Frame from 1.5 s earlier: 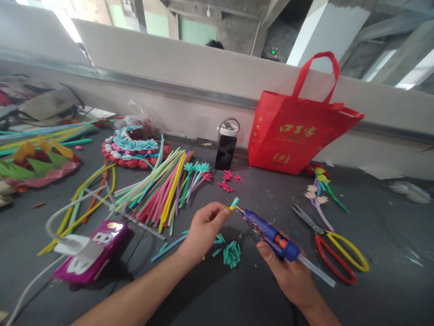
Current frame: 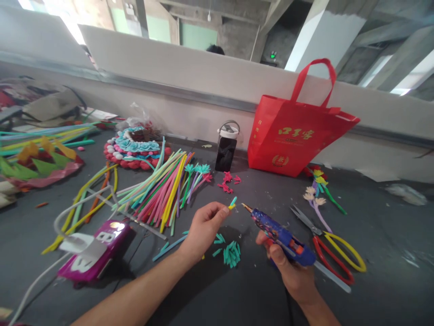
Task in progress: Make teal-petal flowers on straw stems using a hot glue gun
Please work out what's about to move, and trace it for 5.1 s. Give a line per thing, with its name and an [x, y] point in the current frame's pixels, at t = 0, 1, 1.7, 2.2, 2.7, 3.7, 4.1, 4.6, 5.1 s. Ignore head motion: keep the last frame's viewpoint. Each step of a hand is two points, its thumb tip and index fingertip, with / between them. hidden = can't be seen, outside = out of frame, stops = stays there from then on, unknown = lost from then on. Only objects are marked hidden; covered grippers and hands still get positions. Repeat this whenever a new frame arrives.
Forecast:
blue hot glue gun: [283, 238] [275, 267] [263, 255] stops
yellow straw stem with teal petals: [231, 206] [227, 203] [229, 204] [232, 208] [236, 213] [238, 216] stops
left hand: [231, 207]/[229, 217] [227, 205]/[227, 212] [227, 207]/[229, 214] [230, 208]/[228, 218] [234, 214]/[232, 222] [236, 219]/[234, 227] stops
right hand: [271, 247]/[263, 243] [277, 278]/[280, 261] [220, 243]/[217, 245] [250, 220]/[243, 219] [248, 221]/[245, 223] [248, 217]/[248, 220] [248, 217]/[248, 220] [247, 216]/[247, 220] [251, 213]/[249, 215]

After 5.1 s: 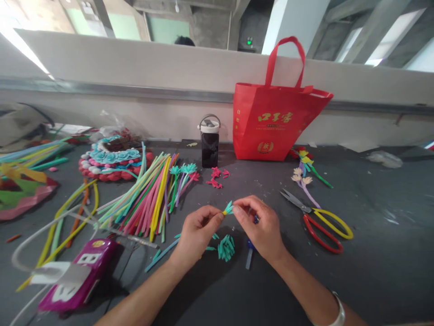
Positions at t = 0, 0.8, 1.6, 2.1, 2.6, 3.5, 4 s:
yellow straw stem with teal petals: [225, 213] [227, 214] [225, 213] [224, 211] [224, 211] [219, 205] [222, 207]
teal petal piece: [231, 210] [232, 212] [231, 211] [229, 209] [229, 209] [224, 203] [228, 206]
left hand: [225, 214]/[223, 221] [227, 216]/[224, 224] [225, 214]/[222, 221] [224, 212]/[221, 220] [224, 213]/[222, 221] [219, 207]/[219, 214] [222, 210]/[219, 217]
right hand: [236, 207]/[234, 210] [238, 211]/[237, 219] [236, 212]/[236, 217] [234, 213]/[234, 218] [234, 211]/[234, 218] [238, 207]/[236, 211] [239, 210]/[237, 202]

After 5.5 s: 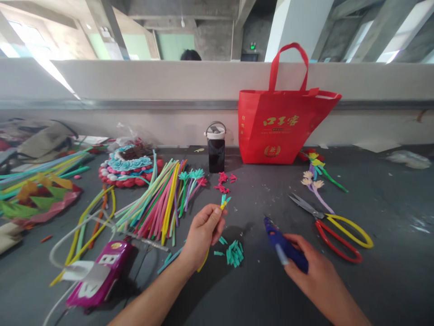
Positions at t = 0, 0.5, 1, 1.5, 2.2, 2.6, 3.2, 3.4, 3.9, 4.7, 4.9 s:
blue hot glue gun: [283, 246] [273, 222] [273, 225] [271, 227] [272, 228] [272, 229] [273, 229] [271, 231] [275, 230] [282, 228] [274, 230]
yellow straw stem with teal petals: [222, 206] [224, 208] [228, 212] [229, 212] [230, 212] [230, 213] [231, 212] [231, 213] [231, 212] [232, 214] [228, 210]
left hand: [222, 208]/[226, 215] [225, 210]/[224, 220] [229, 213]/[227, 223] [232, 214]/[229, 224] [233, 214]/[228, 225] [232, 214]/[228, 225] [232, 214]/[228, 225] [232, 214]/[229, 225] [231, 214]/[228, 224] [231, 214]/[231, 225] [227, 211]/[228, 221]
right hand: [288, 255]/[284, 241] [268, 234]/[259, 230] [270, 241]/[263, 242] [268, 241]/[264, 248] [267, 242]/[263, 238] [265, 243]/[260, 234] [266, 243]/[261, 236] [266, 246]/[261, 239] [267, 243]/[263, 237] [272, 246]/[267, 233] [267, 245]/[264, 234]

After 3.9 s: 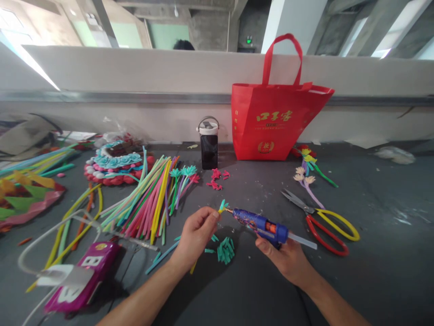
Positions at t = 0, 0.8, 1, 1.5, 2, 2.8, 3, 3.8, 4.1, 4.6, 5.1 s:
blue hot glue gun: [264, 227] [270, 226] [263, 228] [250, 237] [262, 242] [256, 237] stops
yellow straw stem with teal petals: [220, 210] [222, 212] [218, 208] [213, 205] [213, 206] [214, 206] [212, 206] [211, 204] [213, 206] [210, 204] [215, 208]
teal petal piece: hidden hidden hidden hidden hidden hidden hidden hidden [214, 237] [220, 230] [227, 210]
left hand: [221, 212]/[218, 223] [221, 213]/[221, 224] [217, 209]/[218, 220] [212, 207]/[214, 217] [212, 207]/[213, 217] [213, 208]/[214, 217] [213, 208]/[214, 217] [211, 205]/[213, 215] [212, 207]/[214, 216] [209, 206]/[212, 214] [215, 209]/[215, 218]
right hand: [256, 240]/[253, 235] [262, 243]/[257, 231] [256, 242]/[254, 231] [252, 238]/[256, 231] [264, 249]/[272, 240] [213, 240]/[213, 239] [213, 237]/[212, 239] [214, 236]/[209, 238] [219, 234]/[213, 240] [225, 232]/[213, 231] [231, 209]/[231, 209]

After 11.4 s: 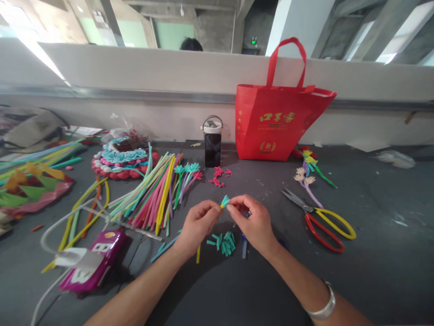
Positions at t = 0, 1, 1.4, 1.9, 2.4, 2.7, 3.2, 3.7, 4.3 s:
blue hot glue gun: [245, 238] [245, 238] [252, 231] [265, 227] [261, 211] [261, 211] [261, 206] [256, 215] [254, 219]
yellow straw stem with teal petals: [222, 206] [217, 199] [215, 200] [215, 199] [213, 198] [214, 200] [213, 200] [214, 200] [217, 203]
left hand: [222, 207]/[221, 216] [216, 202]/[215, 208] [216, 203]/[213, 208] [215, 202]/[214, 208] [212, 200]/[212, 208] [214, 201]/[212, 210] [211, 200]/[210, 209] [213, 201]/[210, 209] [216, 202]/[214, 211]
right hand: [230, 207]/[229, 207] [237, 200]/[234, 200] [254, 240]/[253, 221] [270, 234]/[265, 225] [255, 221]/[248, 213] [257, 222]/[252, 217] [257, 213]/[254, 217] [253, 228]/[249, 229] [249, 231]/[246, 231]

